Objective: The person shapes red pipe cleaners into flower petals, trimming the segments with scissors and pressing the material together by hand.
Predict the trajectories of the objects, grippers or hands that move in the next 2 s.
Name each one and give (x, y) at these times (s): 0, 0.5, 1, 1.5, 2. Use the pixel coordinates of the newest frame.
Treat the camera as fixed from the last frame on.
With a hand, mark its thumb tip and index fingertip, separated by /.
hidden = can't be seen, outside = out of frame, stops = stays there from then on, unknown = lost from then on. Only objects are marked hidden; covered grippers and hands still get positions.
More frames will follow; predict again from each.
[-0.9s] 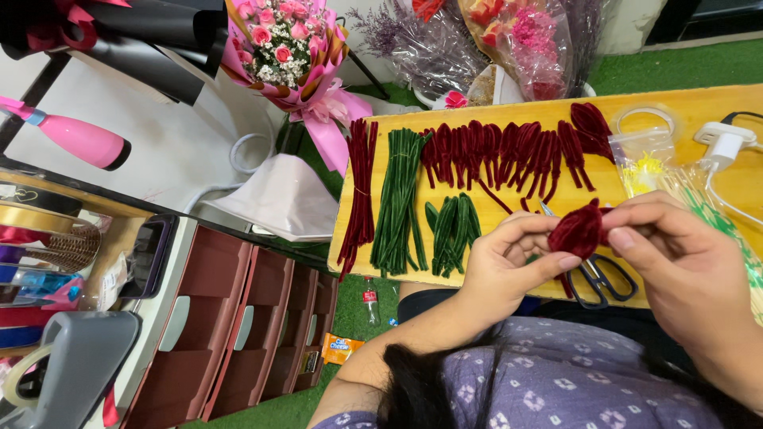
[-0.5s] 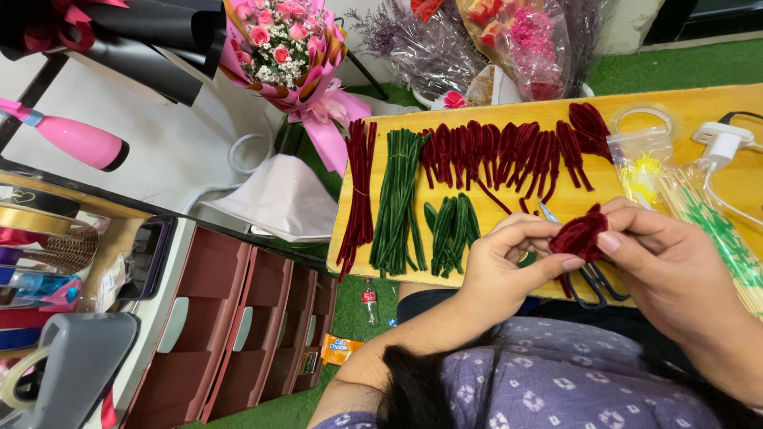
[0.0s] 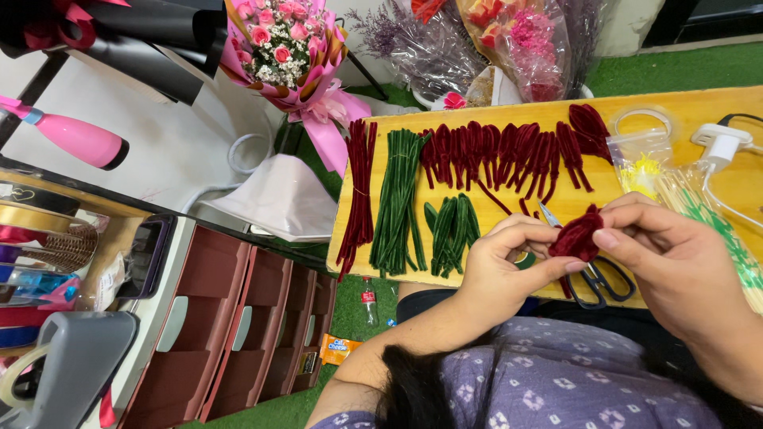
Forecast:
left hand: (577, 267)/(565, 239) (571, 262)/(557, 236) (576, 260)/(558, 234) (552, 244)/(542, 220) (551, 249)/(552, 231)
right hand: (601, 239)/(599, 231) (618, 221)/(599, 213) (603, 223)/(609, 224) (626, 207)/(632, 181) (609, 251)/(593, 226)

